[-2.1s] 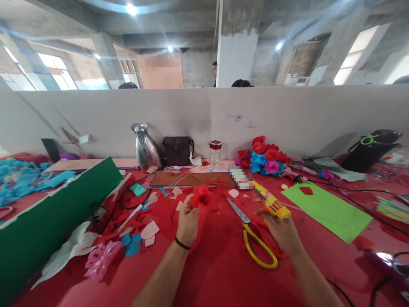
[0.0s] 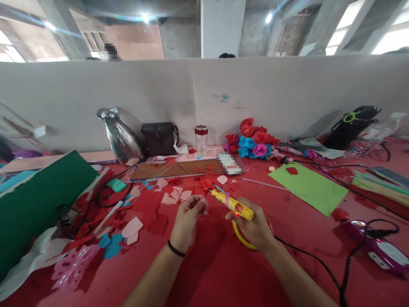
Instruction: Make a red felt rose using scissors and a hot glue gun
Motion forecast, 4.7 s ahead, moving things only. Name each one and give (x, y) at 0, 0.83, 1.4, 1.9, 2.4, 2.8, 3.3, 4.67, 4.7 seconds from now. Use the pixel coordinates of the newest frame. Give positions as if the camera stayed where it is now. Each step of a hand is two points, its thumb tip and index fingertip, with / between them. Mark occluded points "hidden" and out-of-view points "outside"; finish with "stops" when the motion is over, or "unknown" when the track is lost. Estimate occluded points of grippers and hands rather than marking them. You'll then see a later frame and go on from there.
red felt rose: (207, 183) (205, 183) (207, 183) (198, 190) (190, 189) (194, 192) (187, 183) (198, 187) (198, 187)
yellow hot glue gun: (235, 206) (234, 209) (234, 212) (253, 207) (275, 198) (284, 208) stops
left hand: (208, 199)/(204, 200) (205, 199)/(202, 201) (207, 201)/(204, 202) (201, 198)/(196, 189) (192, 194)/(189, 188) (203, 202)/(199, 196) (194, 193)/(191, 190) (199, 199)/(198, 196) (200, 199)/(198, 196)

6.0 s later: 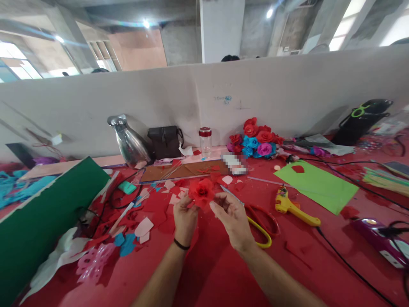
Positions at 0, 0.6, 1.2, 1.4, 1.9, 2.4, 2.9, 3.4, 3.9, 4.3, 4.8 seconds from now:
red felt rose: (203, 192) (204, 192) (187, 187) (187, 187) (198, 197) (191, 189) (185, 183) (205, 185) (207, 185) stops
yellow hot glue gun: (289, 206) (289, 206) (289, 206) (289, 206) (289, 206) (286, 204) (295, 198) (232, 210) (226, 208) (230, 206) (229, 210)
left hand: (201, 201)/(204, 198) (202, 202)/(204, 207) (199, 193)/(193, 195) (197, 193)/(193, 195) (202, 200)/(199, 199) unknown
right hand: (211, 204)/(211, 202) (212, 201)/(214, 214) (213, 202)/(213, 213) (214, 199)/(214, 210) (222, 195)/(223, 208) (296, 215)/(291, 205) (288, 204)/(286, 202) (228, 214)/(231, 216) (225, 212)/(228, 215) (227, 211)/(230, 213) (228, 211)/(231, 213)

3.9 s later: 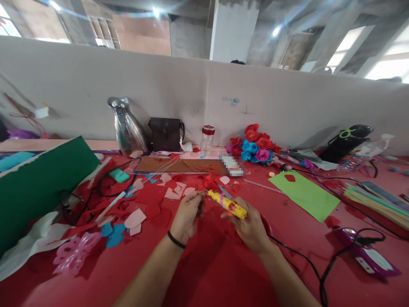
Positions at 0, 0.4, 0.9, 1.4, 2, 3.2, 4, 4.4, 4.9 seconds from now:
red felt rose: (210, 182) (210, 181) (211, 181) (211, 181) (211, 181) (211, 182) (137, 162) (100, 168) (104, 167)
yellow hot glue gun: (229, 205) (233, 203) (232, 207) (234, 208) (231, 211) (236, 209) (275, 212) (281, 218) (281, 218)
left hand: (207, 196)/(205, 199) (207, 196)/(207, 198) (207, 197)/(209, 199) (208, 196)/(209, 199) (208, 196)/(207, 199) (207, 195)/(208, 199) (145, 173)/(145, 177) (114, 179)/(108, 182) (116, 179)/(111, 181)
right hand: (225, 210)/(227, 213) (228, 208)/(230, 211) (229, 209)/(231, 211) (228, 211)/(233, 211) (228, 213)/(230, 214) (232, 211)/(233, 213) (287, 219)/(277, 204) (200, 210)/(196, 211) (187, 205)/(187, 205)

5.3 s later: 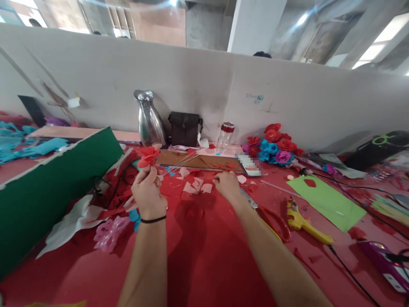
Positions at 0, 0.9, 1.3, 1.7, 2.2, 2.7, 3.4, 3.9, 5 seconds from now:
red felt rose: (147, 157) (197, 166) (200, 170) (201, 169) (208, 170) (201, 170) (214, 173) (223, 176) (226, 178)
red felt petal: (215, 178) (221, 176) (227, 172) (231, 177) (221, 178) hidden hidden hidden hidden
left hand: (158, 168)/(154, 171) (197, 177)/(196, 176) (200, 180)/(198, 178) (201, 180)/(201, 178) (206, 181)/(206, 179) (201, 179)/(199, 177) (212, 184)/(211, 183) (227, 188)/(223, 187) (224, 189)/(225, 190)
right hand: (215, 182)/(214, 182) (221, 178)/(221, 177) (230, 173)/(230, 173) (231, 180)/(232, 173) (222, 186)/(222, 174) (229, 181)/(231, 174) (221, 187)/(223, 183) (223, 184)/(226, 184) (227, 186)/(232, 186)

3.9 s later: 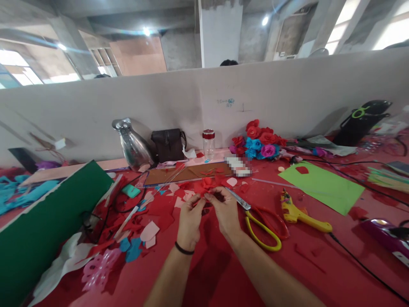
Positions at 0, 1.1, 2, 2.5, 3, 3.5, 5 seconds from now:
red felt rose: (206, 186) (207, 188) (198, 182) (194, 188) (195, 187) (196, 188) (201, 188)
left hand: (209, 197)/(208, 197) (208, 199)/(209, 199) (200, 194)/(202, 199) (200, 198)/(200, 204) (203, 194)/(205, 200) (202, 196)/(202, 206) unknown
right hand: (206, 194)/(210, 193) (208, 196)/(214, 195) (204, 196)/(205, 193) (202, 198)/(202, 201) (213, 193)/(211, 195) (208, 198)/(207, 197) (208, 195)/(209, 193)

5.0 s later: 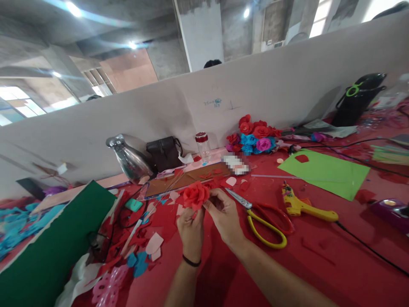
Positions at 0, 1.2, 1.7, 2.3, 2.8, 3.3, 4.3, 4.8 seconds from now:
red felt rose: (196, 195) (197, 192) (199, 191) (187, 198) (190, 193) (182, 193) (188, 188) (191, 188)
right hand: (203, 201)/(204, 199) (204, 198)/(206, 200) (205, 198)/(206, 196) (205, 201)/(199, 201) (207, 196)/(203, 194) (207, 194)/(206, 199) (242, 203)/(238, 202) (313, 214)/(295, 196)

